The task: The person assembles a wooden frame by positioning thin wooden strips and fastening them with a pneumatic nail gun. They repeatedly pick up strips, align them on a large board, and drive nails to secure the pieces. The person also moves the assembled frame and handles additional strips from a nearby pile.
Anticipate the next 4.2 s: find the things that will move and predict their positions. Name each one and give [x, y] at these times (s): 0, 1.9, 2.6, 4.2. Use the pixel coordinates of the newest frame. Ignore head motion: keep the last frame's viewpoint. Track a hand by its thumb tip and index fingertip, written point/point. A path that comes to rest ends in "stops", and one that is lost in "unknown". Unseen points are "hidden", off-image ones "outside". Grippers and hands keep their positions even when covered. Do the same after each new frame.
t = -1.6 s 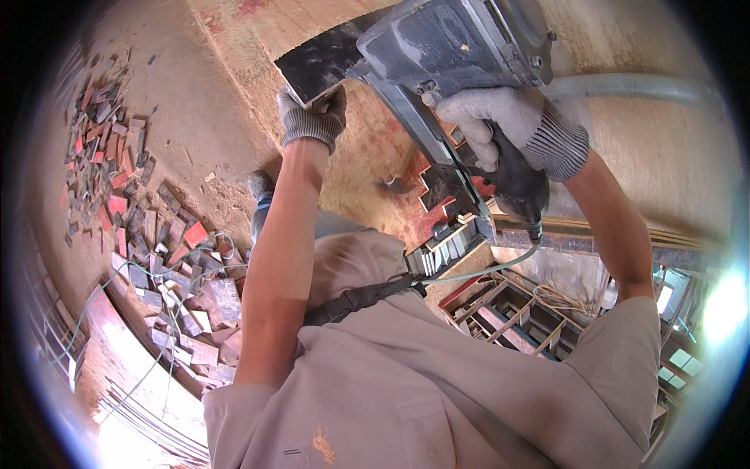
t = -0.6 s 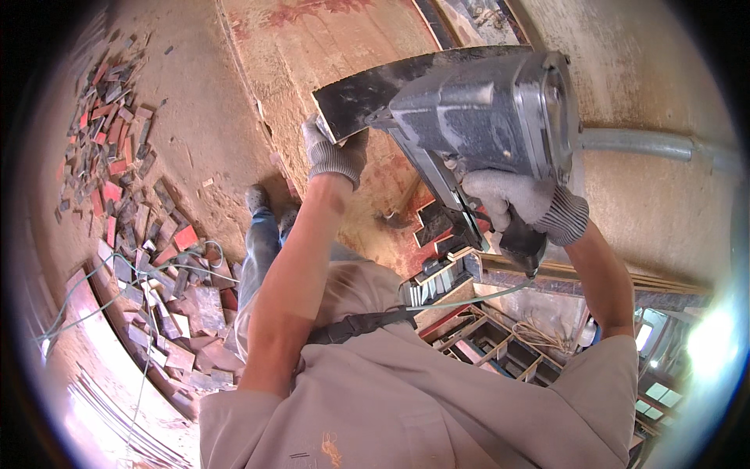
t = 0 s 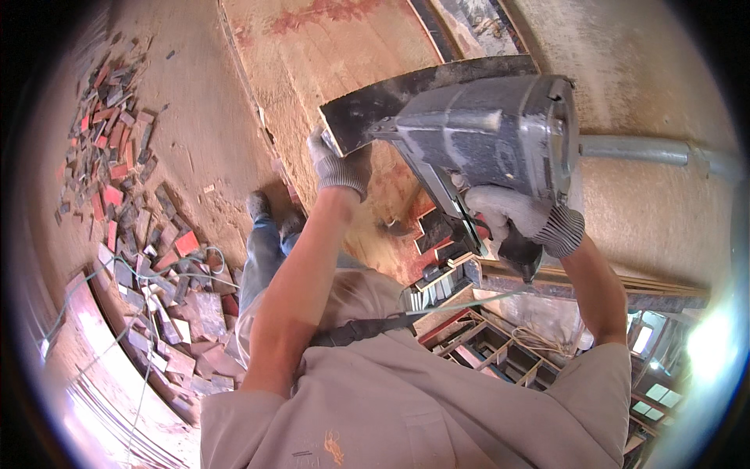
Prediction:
pneumatic nail gun: [478, 143] [593, 90] [577, 89] [382, 203]
claw hammer with wooden handle: [402, 218] [402, 218] [402, 218] [399, 200]
long wooden frame with black side boards: [369, 108] [447, 7] [443, 4] outside
left hand: [319, 126]/[336, 113] [506, 63]/[484, 72] [505, 61]/[482, 70] [498, 54]/[476, 50]
right hand: [466, 193]/[469, 208] [572, 94]/[576, 102] [557, 93]/[557, 99] [402, 206]/[391, 198]

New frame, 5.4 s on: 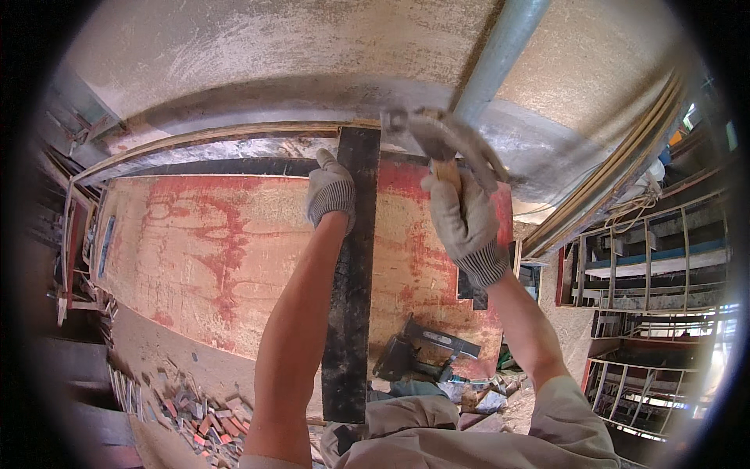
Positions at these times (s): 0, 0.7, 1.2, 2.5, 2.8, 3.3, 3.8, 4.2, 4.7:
pneumatic nail gun: [420, 352] [420, 352] [420, 352] [420, 375] [316, 356] [177, 302] [136, 257] stops
claw hammer with wooden handle: [443, 158] [397, 106] [382, 119] hidden hidden hidden hidden hidden hidden
long wooden frame with black side boards: [223, 147] [224, 147] [220, 147] [243, 113] [243, 113] [243, 113] [98, 183] [66, 189] [54, 205]
left hand: [321, 150]/[327, 182] [344, 153]/[330, 175] [356, 163]/[334, 173] [282, 432]/[284, 433] [245, 431]/[241, 430] [123, 366]/[127, 365] [69, 288]/[77, 285] [62, 265]/[64, 261] [54, 258]/[58, 253]
right hand: [431, 191]/[428, 197] [388, 133]/[406, 139] [379, 130]/[397, 133] [390, 359]/[402, 351] [307, 361]/[319, 353] [192, 317]/[200, 310] [144, 270]/[152, 264] [117, 270]/[126, 267] [109, 271]/[115, 273]

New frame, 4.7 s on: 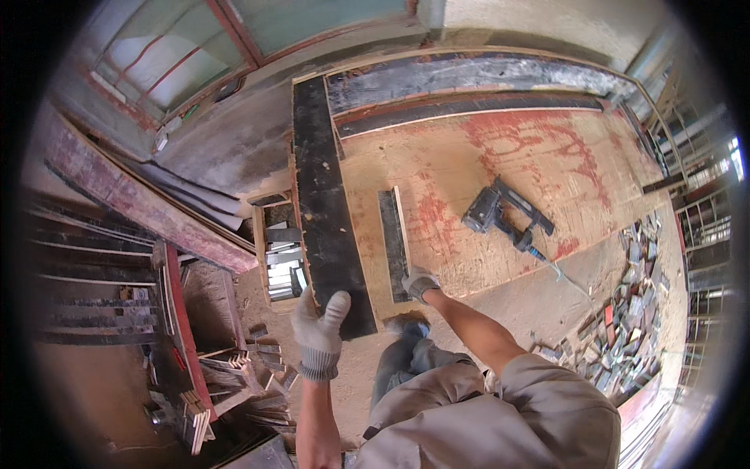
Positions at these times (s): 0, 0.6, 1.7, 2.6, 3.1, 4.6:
short black-faced wooden strip: [395, 244] [380, 308] [349, 334] [337, 323] [328, 319] [323, 322]
long wooden frame with black side boards: [480, 75] [492, 101] [440, 105] [393, 137] [383, 132] [387, 145]
left hand: [344, 292]/[331, 278] [300, 277]/[315, 249] [371, 333]/[350, 294] [377, 328]/[344, 288] [373, 331]/[341, 284] [369, 337]/[336, 287]
right hand: [403, 277]/[409, 276] [385, 293]/[382, 308] [372, 303]/[385, 311] [381, 311]/[389, 313] stops

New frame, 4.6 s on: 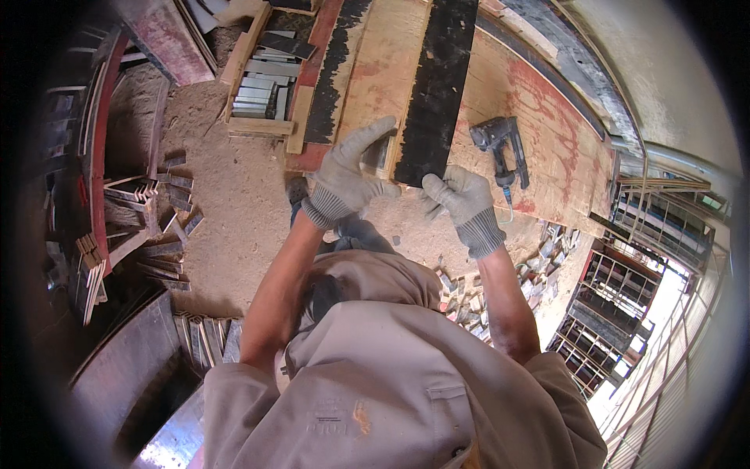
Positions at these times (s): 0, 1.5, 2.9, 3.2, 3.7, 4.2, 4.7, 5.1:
pneumatic nail gun: [499, 145] [499, 145] [499, 141] [485, 144] [533, 264] [500, 257] [497, 253] [491, 251]
short black-faced wooden strip: [380, 156] [390, 159] hidden hidden [404, 184] [387, 187] [386, 182] [377, 184]
long wooden frame with black side boards: [557, 53] [574, 59] [409, 62] [410, 97] [429, 109] [434, 100] stops
left hand: [404, 196]/[392, 122] [402, 196]/[401, 127] [388, 201]/[388, 161] [385, 199]/[386, 154] [396, 192]/[404, 148] [398, 188]/[403, 147] [399, 188]/[407, 147] [400, 190]/[410, 148]
right hand: [427, 177]/[425, 184] [422, 179]/[423, 187] [487, 156]/[505, 143] [479, 152]/[488, 149] [506, 284]/[508, 301] [468, 286]/[477, 314] [466, 290]/[471, 316] [460, 290]/[467, 315]

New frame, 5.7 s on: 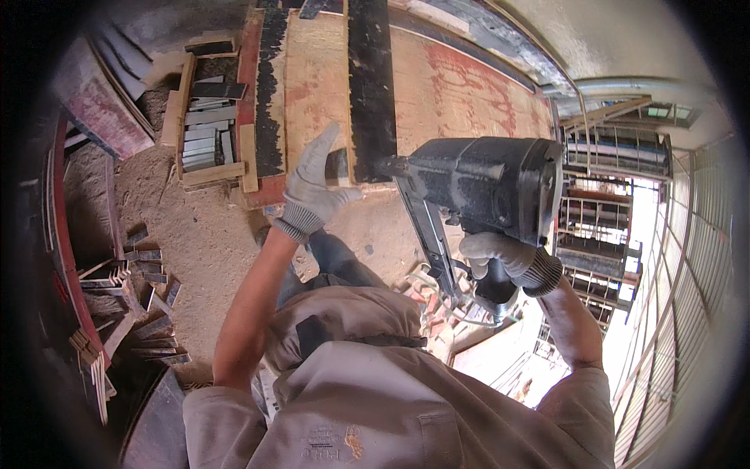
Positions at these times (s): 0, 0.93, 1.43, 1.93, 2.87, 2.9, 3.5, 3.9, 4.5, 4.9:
pneumatic nail gun: [475, 197] [458, 170] [483, 173] [490, 15] outside outside outside [475, 30] [529, 168] [538, 210]
long wooden frame with black side boards: [498, 38] [475, 16] [485, 11] [489, 3] outside outside outside [485, 1] [494, 26] [437, 14]
left hand: [361, 188]/[342, 132] [361, 185]/[351, 150] [355, 186]/[349, 142] outside outside outside outside outside outside [449, 156]/[440, 153]
right hand: [463, 245]/[471, 256] [463, 196]/[476, 204] [486, 208]/[497, 217] [481, 31]/[485, 42] outside outside outside [465, 48]/[470, 59] [440, 277]/[438, 283] [482, 236]/[479, 241]

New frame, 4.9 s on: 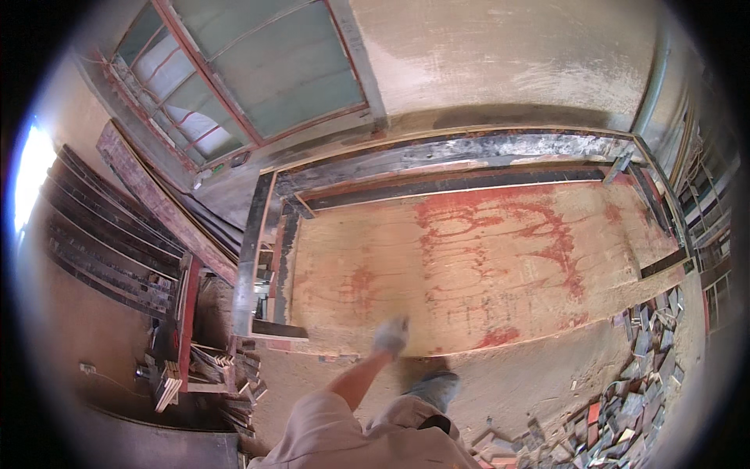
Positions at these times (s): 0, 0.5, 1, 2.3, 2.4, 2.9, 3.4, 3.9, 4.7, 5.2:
pneumatic nail gun: [563, 371] [622, 399] [638, 319] [418, 298] [409, 284] [301, 221] [303, 221] [302, 219] [301, 221] [345, 255]
long wooden frame with black side boards: [457, 149] [457, 149] [457, 149] [457, 149] [457, 149] [350, 160] [346, 155] [352, 158] [355, 160] [381, 164]
left hand: [404, 322]/[401, 320] [528, 327]/[524, 323] [532, 351]/[520, 352] [254, 185]/[254, 180] [261, 175]/[264, 170] [270, 180]/[271, 177] stops
right hand: [488, 411]/[486, 416] [601, 370]/[599, 376] [620, 317]/[619, 322] [407, 304]/[424, 292] [401, 293]/[416, 275] [313, 215]/[312, 207] [313, 214]/[312, 205] [314, 215]/[310, 202] [307, 227]/[308, 204] [356, 253]/[356, 244]

